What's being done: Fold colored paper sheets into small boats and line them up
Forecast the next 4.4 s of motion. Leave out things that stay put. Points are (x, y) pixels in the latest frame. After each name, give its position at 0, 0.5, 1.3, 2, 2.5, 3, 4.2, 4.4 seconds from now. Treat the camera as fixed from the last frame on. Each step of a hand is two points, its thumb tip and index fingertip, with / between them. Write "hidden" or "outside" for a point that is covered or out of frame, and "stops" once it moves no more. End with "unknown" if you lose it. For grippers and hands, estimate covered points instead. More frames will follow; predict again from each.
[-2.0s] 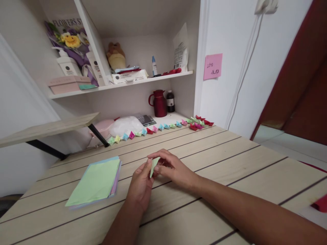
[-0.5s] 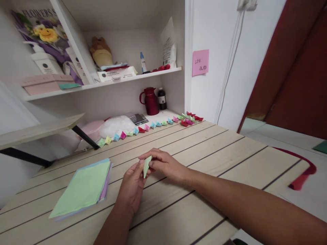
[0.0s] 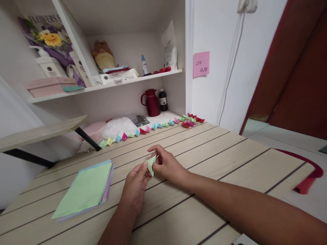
small folded light green paper: (151, 165) (149, 169) (149, 173) (142, 171) (138, 164) (144, 166) (146, 160) (148, 156)
left hand: (149, 163)/(151, 168) (147, 164)/(149, 162) (147, 168)/(147, 169) (143, 167)/(143, 164) (138, 163)/(139, 159) (144, 164)/(146, 162) (144, 157)/(143, 155) (145, 158)/(146, 157)
right hand: (153, 167)/(148, 153) (153, 167)/(145, 157) (153, 169)/(145, 171) (154, 176)/(137, 161) (148, 160)/(145, 172) (143, 171)/(146, 178) (146, 162)/(150, 170) (147, 159)/(151, 168)

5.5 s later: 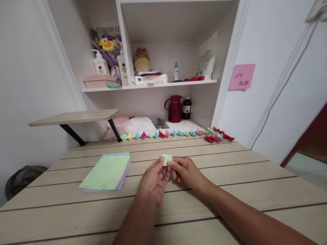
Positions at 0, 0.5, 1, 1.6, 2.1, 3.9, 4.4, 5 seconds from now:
small folded light green paper: (167, 160) (166, 159) (165, 158) (172, 160) (175, 161) (180, 171) (182, 169) (179, 164)
left hand: (164, 159)/(164, 159) (163, 159)/(162, 159) (165, 158)/(165, 159) (167, 160)/(168, 159) (177, 161)/(174, 162) (177, 166)/(175, 166) (180, 168)/(182, 167) (177, 163)/(177, 162)
right hand: (167, 163)/(171, 173) (166, 162)/(169, 172) (165, 161)/(167, 170) (172, 162)/(172, 172) (174, 163)/(174, 174) unknown

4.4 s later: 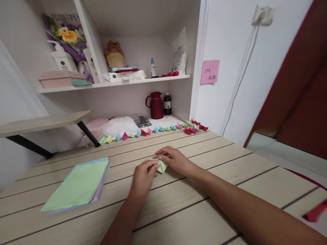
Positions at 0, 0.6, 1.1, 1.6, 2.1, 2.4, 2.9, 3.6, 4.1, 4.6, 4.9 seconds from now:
small folded light green paper: (161, 167) (158, 162) (157, 162) (159, 164) (159, 167) (160, 167) (157, 164) (159, 166) (159, 163) (159, 165) (159, 166)
left hand: (160, 166)/(162, 165) (156, 161)/(156, 160) (154, 160)/(155, 159) (155, 161)/(156, 161) (156, 163)/(157, 165) (157, 164)/(157, 165) (154, 162)/(154, 163) (156, 163)/(156, 165) (161, 166)/(158, 163) (155, 161)/(157, 161) (156, 162)/(157, 163)
right hand: (160, 157)/(156, 156) (160, 158)/(159, 159) (161, 160)/(160, 160) (161, 161)/(161, 161) (162, 162)/(161, 163) (162, 162)/(160, 163) (161, 160)/(159, 160) (162, 161)/(160, 163) (165, 161)/(163, 162) (162, 161)/(161, 163) (162, 162)/(160, 163)

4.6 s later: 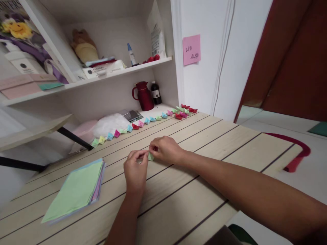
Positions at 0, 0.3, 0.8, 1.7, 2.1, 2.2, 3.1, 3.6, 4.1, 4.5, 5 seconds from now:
small folded light green paper: (150, 157) (151, 157) (150, 157) (151, 158) (152, 159) (152, 158) (148, 155) (150, 158) (152, 156) (157, 159) (154, 157)
left hand: (146, 153)/(147, 153) (147, 154)/(148, 155) (144, 156)/(146, 156) (147, 155)/(149, 156) (148, 156)/(149, 157) (148, 156)/(149, 157) (143, 155)/(144, 155) (146, 155)/(147, 155) (145, 159)/(147, 157) (153, 156)/(150, 156) (149, 160)/(150, 158)

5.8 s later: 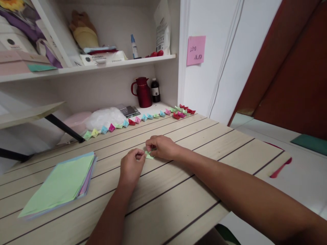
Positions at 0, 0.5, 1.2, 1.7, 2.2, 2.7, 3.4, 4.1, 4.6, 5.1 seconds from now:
small folded light green paper: (149, 155) (148, 155) (150, 154) (150, 156) (150, 155) (152, 155) (153, 155) (149, 151) (149, 147) (143, 156)
left hand: (145, 155)/(146, 156) (144, 155)/(145, 155) (144, 155)/(147, 151) (142, 157)/(146, 155) (143, 156)/(148, 153) (146, 157)/(150, 155) (150, 159)/(151, 157) (148, 154)/(146, 156) (146, 151)/(143, 155) (136, 148)/(135, 158)
right hand: (152, 155)/(150, 152) (150, 155)/(147, 153) (151, 155)/(150, 152) (150, 156)/(151, 153) (154, 156)/(149, 153) (153, 157)/(154, 153) (155, 156)/(154, 153) (152, 152)/(151, 151) (148, 140)/(150, 147) (147, 152)/(150, 149)

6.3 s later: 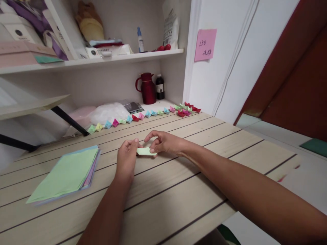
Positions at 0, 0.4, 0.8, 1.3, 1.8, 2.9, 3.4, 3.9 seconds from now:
small folded light green paper: (146, 152) (147, 143) (147, 149) (141, 140) (144, 141) hidden hidden (151, 131)
left hand: (138, 139)/(139, 144) (154, 152)/(148, 139) (151, 150)/(151, 149) (143, 142)/(142, 142) (145, 143)/(146, 143) (149, 148)/(152, 150) (149, 146)/(152, 148) (136, 137)/(137, 136)
right hand: (151, 153)/(147, 143) (157, 143)/(145, 140) (156, 146)/(147, 146) (150, 134)/(147, 131) (146, 142)/(150, 144) (150, 148)/(146, 140) (150, 147)/(153, 147) (149, 135)/(154, 137)

